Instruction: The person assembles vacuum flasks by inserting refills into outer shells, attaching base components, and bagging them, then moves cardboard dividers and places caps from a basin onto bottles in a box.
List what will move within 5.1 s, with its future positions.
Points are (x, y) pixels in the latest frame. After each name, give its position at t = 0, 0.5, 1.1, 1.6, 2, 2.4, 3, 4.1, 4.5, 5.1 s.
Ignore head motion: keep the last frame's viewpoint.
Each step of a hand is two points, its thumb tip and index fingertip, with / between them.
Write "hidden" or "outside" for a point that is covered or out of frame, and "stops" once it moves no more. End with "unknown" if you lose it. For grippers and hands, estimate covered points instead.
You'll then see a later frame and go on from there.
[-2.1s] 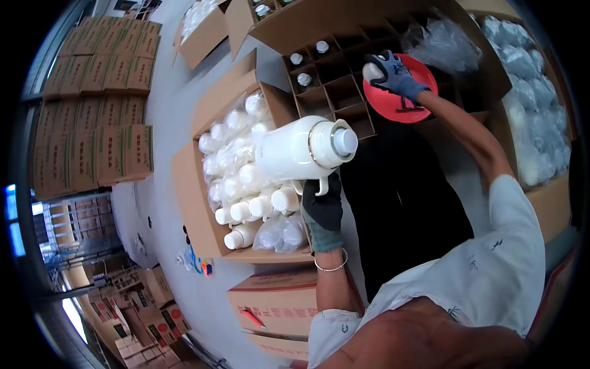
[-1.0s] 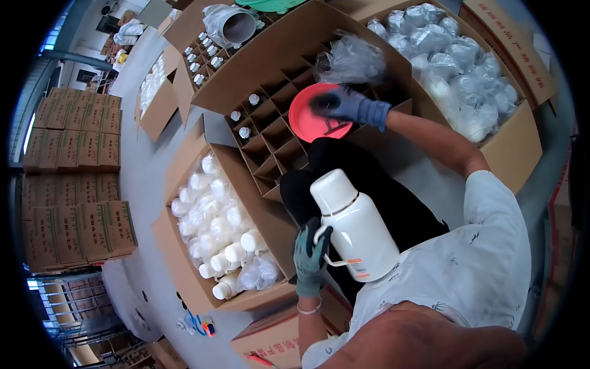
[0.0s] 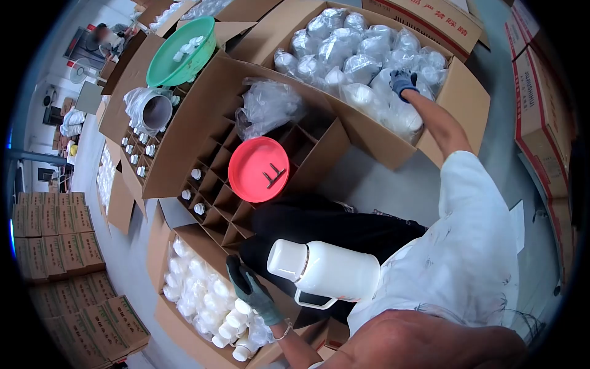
cream vacuum flask: (337, 271) (337, 271) (337, 271) (337, 271) (337, 271) (337, 271) (312, 257) (379, 71) (387, 77) (390, 82)
cream cup cap: (287, 259) (287, 259) (287, 259) (287, 259) (287, 259) (287, 259) (266, 238) hidden hidden hidden
clear plastic bag: (398, 88) (239, 124) (200, 161) (262, 236) (284, 250) (312, 274) (307, 255) (379, 76) (387, 77) (390, 80)
pale gray flask shell: hidden hidden hidden hidden hidden hidden (430, 104) (467, 81) (458, 106) (331, 158)
pale gray cup cap: hidden hidden hidden hidden hidden hidden hidden (488, 94) (481, 125) (376, 215)
left hand: (244, 270)/(231, 261) (271, 223)/(230, 197) (206, 205)/(209, 197) (274, 273)/(263, 268) (293, 301)/(294, 293) (344, 325)/(345, 317) (285, 284)/(286, 274) (396, 113)/(389, 100) (402, 101)/(400, 99) (290, 145)/(298, 125)
right hand: (389, 82)/(391, 74) (194, 65)/(177, 82) (214, 209)/(184, 188) (276, 189)/(264, 178) (349, 250)/(339, 245) (402, 265)/(391, 265) (405, 135)/(395, 124) (472, 111)/(468, 109) (463, 137)/(458, 136) (381, 212)/(373, 188)

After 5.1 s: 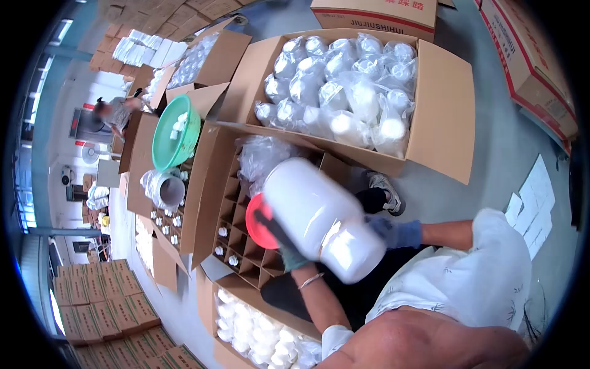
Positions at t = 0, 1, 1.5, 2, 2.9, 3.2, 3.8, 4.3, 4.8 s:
pale gray flask shell: (312, 208) (325, 296) (335, 308) (323, 300) (314, 312) (303, 316) stops
pale gray cup cap: (355, 252) hidden hidden (352, 327) hidden hidden hidden hidden hidden
round gray flask base with black center: (284, 177) (300, 296) (312, 319) (289, 295) (258, 320) (220, 303) (244, 267) (257, 254) (257, 254)
silver glass refill with white stopper: (233, 260) (233, 260) (233, 260) (233, 260) (233, 260) (233, 260) (233, 260) (235, 263) (223, 299)
left hand: (263, 219)/(270, 196) (279, 319)/(281, 306) (282, 316)/(289, 303) (278, 320)/(279, 309) (254, 309)/(249, 302) (244, 304)/(237, 299) (242, 295)/(229, 293) (247, 290)/(233, 288) (244, 291)/(223, 297)
right hand: (361, 247)/(346, 229) (294, 280)/(283, 274) (295, 312)/(283, 307) (288, 294)/(279, 290) (253, 326)/(234, 320) (238, 305)/(217, 313) (238, 271)/(236, 263) (237, 263)/(229, 264) (229, 302)/(209, 307)

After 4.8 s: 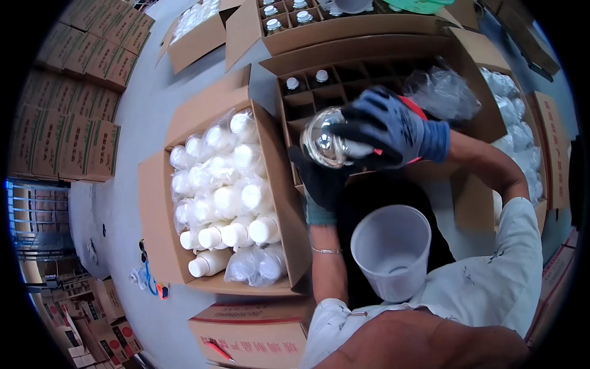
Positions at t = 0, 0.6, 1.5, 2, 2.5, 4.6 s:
pale gray flask shell: (392, 251) (399, 288) (370, 282) (331, 243) (350, 258) (419, 271)
pale gray cup cap: hidden (439, 294) (414, 268) (395, 119) (390, 111) (390, 111)
silver glass refill with white stopper: (330, 138) (350, 272) (345, 237) (342, 219) (356, 239) (419, 263)
left hand: (353, 159)/(319, 134) (345, 284)/(336, 257) (345, 285)/(336, 271) (348, 267)/(334, 251) (329, 258)/(319, 244) (374, 175)/(377, 151)
right hand: (360, 157)/(335, 129) (445, 302)/(449, 265) (434, 303)/(425, 288) (408, 142)/(413, 106) (407, 291)/(386, 251) (391, 170)/(386, 142)

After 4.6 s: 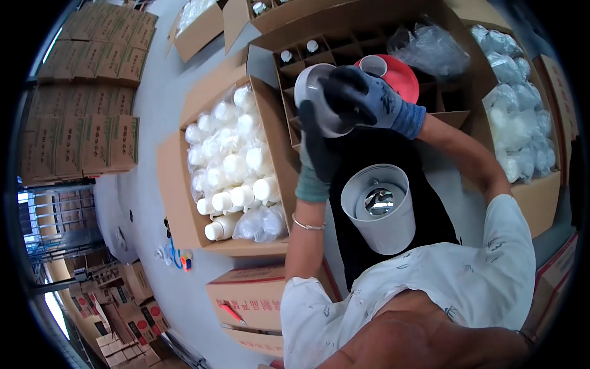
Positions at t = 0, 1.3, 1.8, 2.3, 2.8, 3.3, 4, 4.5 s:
pale gray flask shell: (380, 208) (414, 234) (417, 239) (414, 249) (432, 220) (439, 211) (421, 247) (427, 245)
round gray flask base with black center: (324, 100) (424, 208) (443, 216) (442, 242) (462, 196) (468, 190) (442, 216) (460, 225)
left hand: (313, 112)/(323, 94) (375, 199)/(373, 179) (383, 228)/(385, 208) (377, 233)/(378, 220) (401, 226)/(408, 211) (396, 203)/(402, 188) (378, 232)/(377, 219) (384, 221)/(387, 213)
right hand: (343, 111)/(325, 84) (416, 220)/(399, 185) (442, 213)/(437, 184) (442, 247)/(425, 213) (456, 196)/(446, 174) (451, 186)/(448, 156) (423, 205)/(412, 196) (447, 214)/(428, 192)

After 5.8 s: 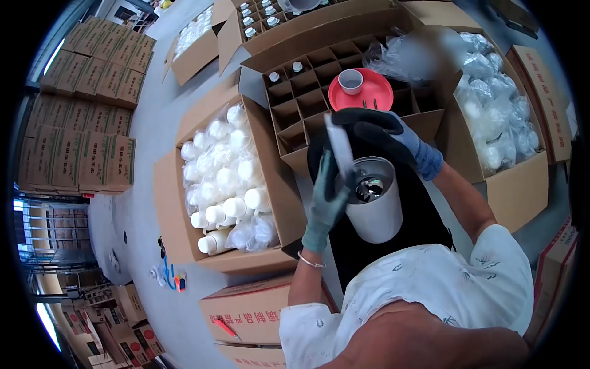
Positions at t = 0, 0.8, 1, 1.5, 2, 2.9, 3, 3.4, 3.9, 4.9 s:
pale gray flask shell: (373, 203) (373, 203) (373, 203) (373, 203) (373, 203) (387, 216) (389, 216) (411, 225) (409, 228) (421, 186)
round gray flask base with black center: (339, 148) (342, 160) (325, 152) (318, 151) (370, 176) (382, 193) (384, 189) (432, 213) (432, 207) (446, 157)
left hand: (347, 178)/(331, 153) (350, 171)/(322, 145) (333, 165)/(323, 128) (357, 158)/(284, 135) (371, 192)/(370, 149) (362, 180)/(368, 164) (360, 168)/(368, 155) (382, 199)/(374, 182) (367, 218)/(368, 205) (366, 172)/(369, 159)
right hand: (360, 136)/(343, 121) (343, 151)/(329, 128) (347, 135)/(332, 129) (338, 140)/(310, 124) (367, 137)/(356, 132) (365, 175)/(363, 156) (372, 173)/(370, 152) (431, 218)/(428, 182) (430, 201)/(412, 181) (453, 162)/(432, 126)

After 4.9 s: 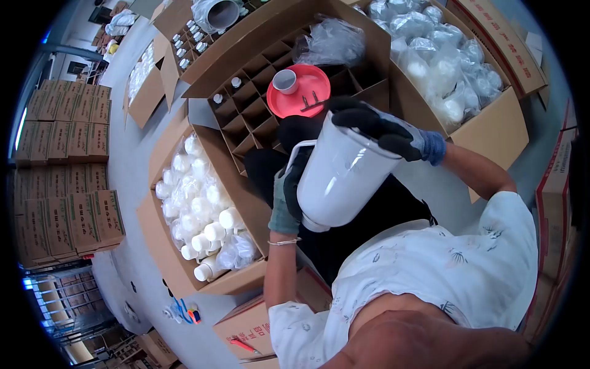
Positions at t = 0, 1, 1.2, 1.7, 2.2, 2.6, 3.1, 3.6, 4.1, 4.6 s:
pale gray flask shell: (343, 173) (330, 162) (318, 199) (255, 190) (249, 189) (255, 189) (256, 175) (255, 180) (218, 183) (209, 152)
round gray flask base with black center: (364, 134) (356, 124) (320, 157) (261, 161) (254, 172) (263, 166) (272, 137) (249, 133) hidden hidden
silver glass refill with white stopper: hidden hidden hidden hidden hidden hidden hidden (272, 234) (263, 217) (260, 149)
two-pronged metal key tool: (312, 102) (312, 102) (312, 102) (312, 102) (304, 98) (249, 156) (270, 126) (299, 92) (315, 99) (315, 99)
left hand: (302, 171)/(302, 157) (293, 164)/(291, 145) (286, 171)/(288, 157) (220, 204)/(226, 195) (221, 203)/(228, 195) (236, 190)/(239, 185) (223, 192)/(222, 182) (233, 199)/(209, 184) (263, 213)/(248, 205) (253, 184)/(239, 175)
right hand: (372, 138)/(340, 107) (345, 114)/(324, 110) (356, 194)/(293, 147) (298, 100)/(290, 80) (295, 99)/(288, 95) (258, 147)/(239, 148) (266, 127)/(254, 121) (287, 71)/(285, 77) (304, 65)/(310, 57) (285, 97)/(274, 71)

